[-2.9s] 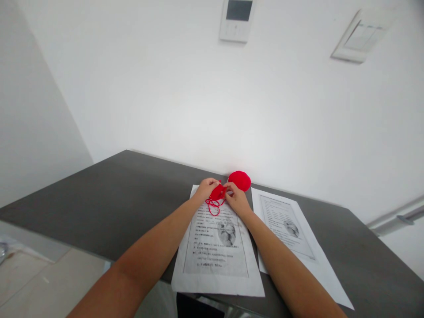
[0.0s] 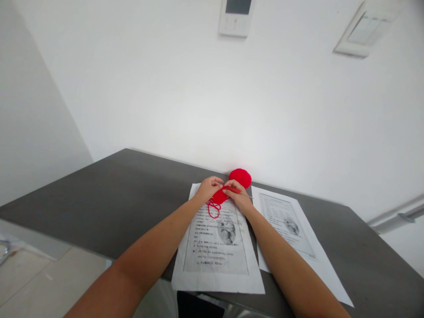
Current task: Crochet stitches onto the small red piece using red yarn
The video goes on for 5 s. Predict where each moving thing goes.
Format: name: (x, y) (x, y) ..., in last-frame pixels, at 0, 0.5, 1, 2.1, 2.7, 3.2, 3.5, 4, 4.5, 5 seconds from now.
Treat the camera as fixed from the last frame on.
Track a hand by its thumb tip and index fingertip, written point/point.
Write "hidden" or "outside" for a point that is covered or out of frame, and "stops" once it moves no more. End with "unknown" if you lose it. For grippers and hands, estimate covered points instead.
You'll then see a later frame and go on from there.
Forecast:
small red crocheted piece: (221, 195) (226, 195) (226, 196) (227, 194) (230, 188) (228, 189) (233, 186) (240, 182) stops
red-handled crochet hook: (234, 190) (236, 188) (237, 188) (239, 187) (244, 186) (242, 186) (247, 184) (255, 183) stops
left hand: (220, 187)/(223, 183) (221, 186)/(223, 188) (216, 184)/(220, 181) (203, 171)/(200, 169) (182, 162)/(180, 160) (206, 167)/(205, 165) (214, 191)/(218, 186) (213, 176)/(215, 177) (214, 170)/(215, 170) (222, 185)/(224, 182)
right hand: (222, 190)/(226, 187) (227, 188)/(229, 186) (227, 189)/(229, 187) (229, 188)/(231, 185) (234, 185)/(236, 183) (233, 186)/(234, 184) (238, 182)/(239, 181) (247, 179)/(248, 178) unknown

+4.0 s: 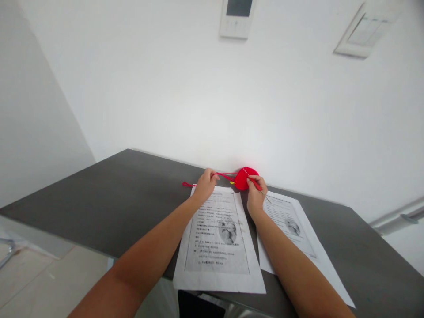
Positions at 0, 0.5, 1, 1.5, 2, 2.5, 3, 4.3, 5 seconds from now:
red yarn ball: (248, 175) (248, 175) (248, 175) (248, 175) (248, 175) (248, 175) (248, 175) (246, 174) (203, 164)
small red crocheted piece: (241, 182) (240, 181) (239, 181) (239, 181) (240, 181) (237, 181) (240, 182) (229, 191) (229, 190)
red-handled crochet hook: (256, 183) (255, 184) (254, 184) (252, 185) (253, 184) (253, 184) (254, 184) (241, 186) (242, 185)
left hand: (214, 176)/(216, 177) (215, 170)/(216, 171) (223, 185)/(225, 182) (217, 184)/(219, 186) (197, 161)/(195, 162) (187, 157)/(186, 156) (213, 183)/(218, 178) (266, 112)/(264, 115) (226, 172)/(223, 169)

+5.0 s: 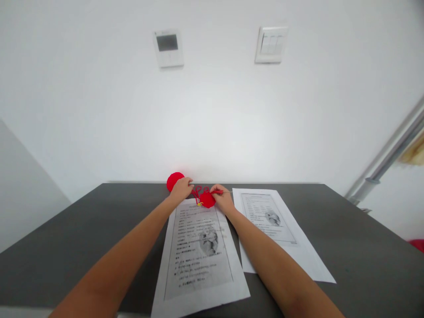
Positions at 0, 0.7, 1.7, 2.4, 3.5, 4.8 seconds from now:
small red crocheted piece: (207, 200) (207, 206) (208, 204) (201, 205) (193, 205) (194, 206)
red-handled crochet hook: (217, 192) (215, 195) (217, 193) (212, 197) (207, 198) (211, 198)
left hand: (199, 184)/(195, 181) (199, 199)/(198, 198) (195, 188)/(196, 189) (194, 191)/(194, 186) (199, 197)/(200, 194) (199, 201)/(200, 196)
right hand: (215, 195)/(212, 194) (209, 200)/(208, 199) (210, 197)/(209, 196) (207, 198)/(203, 200) (198, 196)/(198, 199) (199, 197)/(197, 196)

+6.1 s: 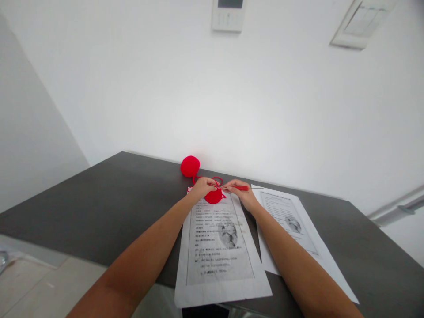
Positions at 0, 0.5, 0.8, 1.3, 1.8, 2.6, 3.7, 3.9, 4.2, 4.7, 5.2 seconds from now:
red-handled crochet hook: (241, 188) (241, 188) (238, 190) (232, 196) (232, 194) (229, 199) (230, 198) (230, 197) (230, 196) (238, 188) (246, 182)
left hand: (217, 189)/(220, 187) (216, 188)/(220, 186) (215, 187)/(219, 185) (220, 188)/(223, 183) (222, 187)/(221, 183) (220, 186)/(221, 184) (217, 185)/(220, 177) (214, 184)/(217, 175) (214, 183)/(217, 176) (216, 186)/(219, 180) (224, 187)/(225, 181)
right hand: (227, 187)/(225, 187) (226, 186)/(225, 187) (225, 188)/(223, 189) (224, 190)/(220, 190) (223, 191)/(219, 189) (221, 192)/(217, 189) (221, 191)/(218, 189) (221, 192)/(217, 190) (222, 192)/(217, 189) (226, 185)/(222, 187) (237, 180)/(234, 183)

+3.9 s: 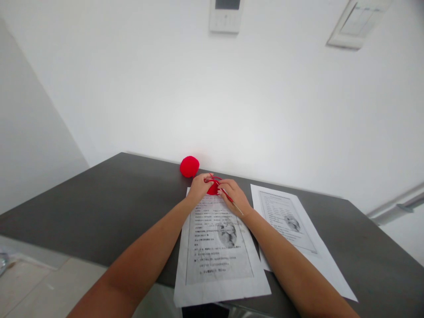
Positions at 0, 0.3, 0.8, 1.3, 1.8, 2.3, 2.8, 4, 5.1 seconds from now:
red-handled crochet hook: (229, 197) (229, 195) (237, 188) (245, 181) (241, 182) (242, 182) (242, 183) (238, 189) (238, 188)
left hand: (213, 184)/(216, 175) (213, 183)/(216, 176) (215, 185)/(218, 180) (223, 187)/(224, 181) (223, 187)/(225, 182) (220, 185)/(221, 181) (221, 187)/(221, 183) (218, 184)/(218, 180) (217, 183)/(218, 174)
right hand: (220, 191)/(216, 190) (221, 191)/(216, 189) (225, 185)/(221, 187) (236, 180)/(232, 182) (236, 179)/(233, 182) (233, 179)/(231, 179) (235, 179)/(231, 180) (227, 184)/(221, 184) (225, 183)/(223, 184)

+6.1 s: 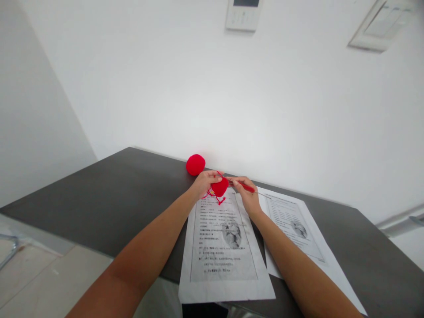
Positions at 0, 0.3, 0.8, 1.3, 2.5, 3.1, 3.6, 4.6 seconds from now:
small red crocheted piece: (220, 186) (219, 189) (218, 195) (217, 195) (220, 191) (225, 186) (228, 182) (229, 183)
red-handled crochet hook: (247, 187) (248, 186) (248, 187) (248, 188) (238, 197) (239, 197) (238, 199) (237, 201)
left hand: (224, 179)/(224, 174) (224, 183)/(224, 178) (224, 189)/(226, 183) (224, 189)/(225, 183) (220, 185)/(223, 180) (223, 182)/(228, 176) (227, 181)/(230, 182) (228, 181)/(234, 177)
right hand: (234, 181)/(232, 182) (234, 182)/(233, 183) (235, 185)/(235, 186) (234, 186)/(233, 187) (229, 191)/(224, 191) (231, 192)/(227, 187) stops

